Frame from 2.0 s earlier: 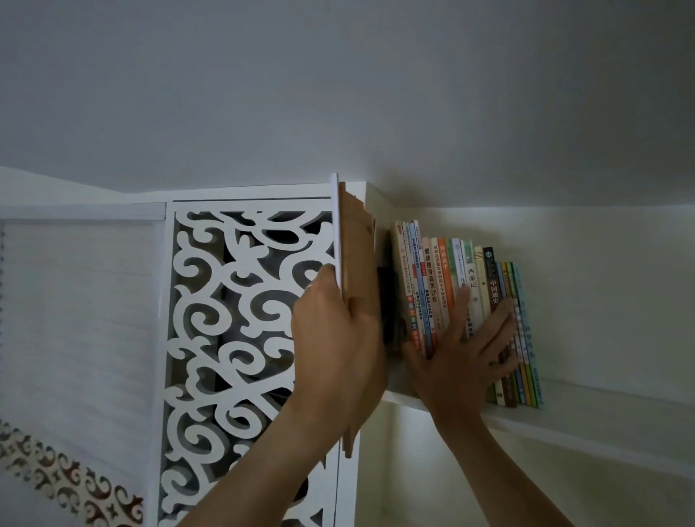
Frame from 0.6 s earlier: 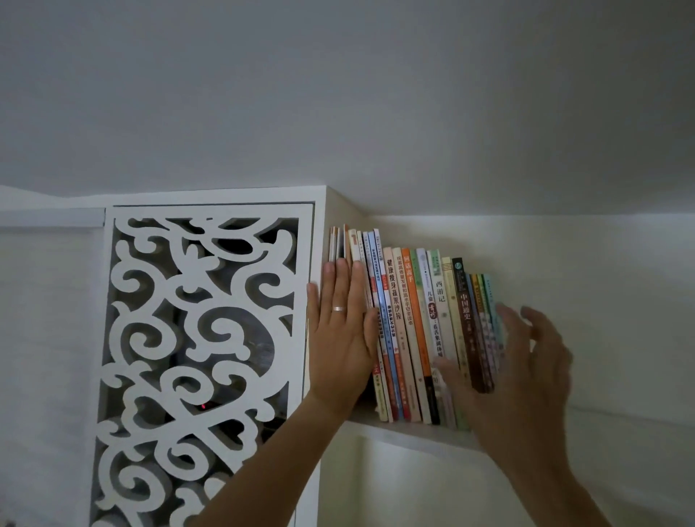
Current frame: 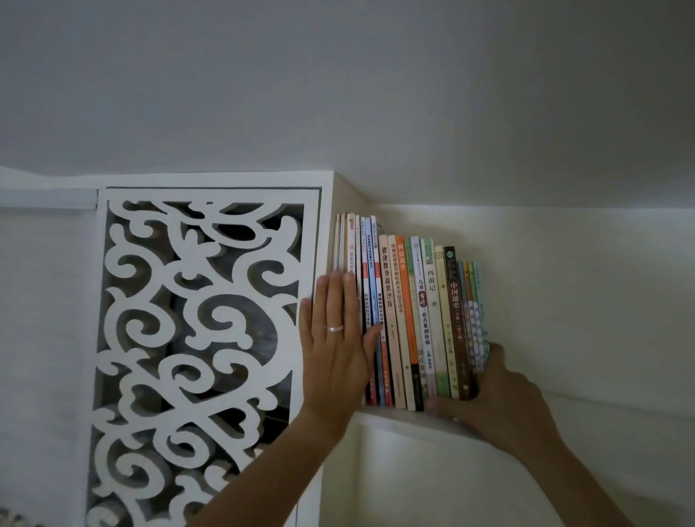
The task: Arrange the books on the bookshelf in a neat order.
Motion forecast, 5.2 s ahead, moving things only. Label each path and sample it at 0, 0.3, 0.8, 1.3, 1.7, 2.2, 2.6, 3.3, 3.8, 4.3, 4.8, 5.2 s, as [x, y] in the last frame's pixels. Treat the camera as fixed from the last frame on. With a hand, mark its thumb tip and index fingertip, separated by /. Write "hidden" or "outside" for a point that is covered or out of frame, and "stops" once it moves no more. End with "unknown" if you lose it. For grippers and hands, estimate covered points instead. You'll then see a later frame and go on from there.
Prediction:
tall book with cream and yellow spine: [353, 304] [357, 301] [357, 303] [358, 305] [351, 306] [350, 305] [350, 306] [355, 307] [365, 312] stops
left hand: [373, 322]/[342, 279] [378, 325]/[343, 284] [375, 333]/[342, 291] [378, 336]/[342, 292] [378, 337]/[343, 292] [372, 340]/[346, 297] [381, 349]/[346, 299] [375, 347]/[349, 302] [343, 295]/[340, 278] [340, 331]/[322, 309] [349, 324]/[337, 326] [345, 319]/[341, 331]
right hand: [419, 408]/[466, 355] [428, 414]/[468, 342] [414, 414]/[451, 342] [420, 408]/[451, 332] [421, 405]/[453, 332] [415, 407]/[453, 335] [414, 409]/[456, 333] [408, 399]/[473, 323] [419, 376]/[481, 315] [376, 369]/[463, 299] [381, 365]/[463, 299] [386, 363]/[465, 302]

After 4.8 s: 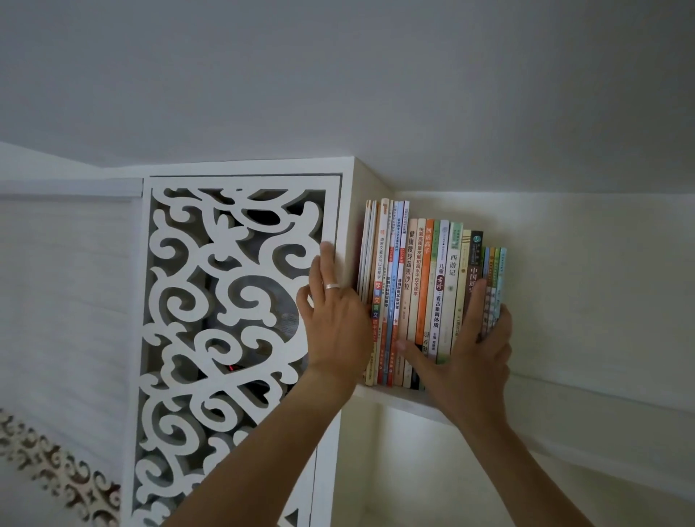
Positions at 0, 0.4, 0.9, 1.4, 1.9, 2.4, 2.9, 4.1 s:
bunch of thin brown notebooks: [365, 283] [366, 284] [357, 283] [359, 284] [355, 284] [335, 290] [373, 288] [404, 272]
row of colorful books: [441, 302] [443, 303] [438, 304] [437, 304] [436, 303] [427, 306] [430, 308] [476, 325]
left hand: [367, 307]/[356, 308] [363, 302]/[359, 313] [364, 306]/[346, 301] [368, 298]/[345, 294] [366, 294]/[344, 294] [341, 330]/[328, 329] [380, 341]/[360, 338] [338, 302]/[336, 296]
right hand: [395, 347]/[481, 286] [401, 345]/[483, 288] [401, 339]/[482, 286] [394, 350]/[478, 288] [388, 348]/[482, 287] [367, 339]/[468, 295] [373, 326]/[465, 295] [401, 337]/[486, 288]

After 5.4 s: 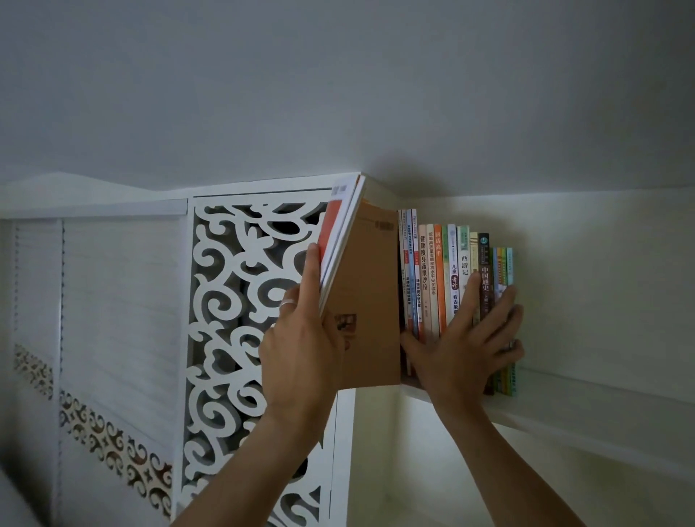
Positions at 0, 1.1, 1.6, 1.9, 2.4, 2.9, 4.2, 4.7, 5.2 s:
bunch of thin brown notebooks: [356, 288] [380, 279] [391, 283] [366, 287] [397, 282] [378, 282] [375, 283] stops
tall book with cream and yellow spine: hidden hidden hidden [341, 283] [361, 283] stops
row of colorful books: [455, 304] [459, 304] [470, 305] [473, 304] [469, 302] [439, 301] [439, 300] stops
left hand: [319, 310]/[304, 242] [362, 312]/[351, 282] [377, 334]/[376, 316] [353, 314]/[342, 275] [411, 298]/[382, 261] [403, 298]/[382, 263] [425, 312]/[404, 268] [442, 331]/[456, 295] [446, 329]/[442, 288]
right hand: [403, 330]/[478, 284] [405, 321]/[469, 278] [417, 312]/[497, 278] [417, 321]/[500, 279] [413, 317]/[493, 279] [417, 345]/[482, 297] [445, 342]/[492, 273] [477, 317]/[495, 283] [439, 348]/[490, 283]

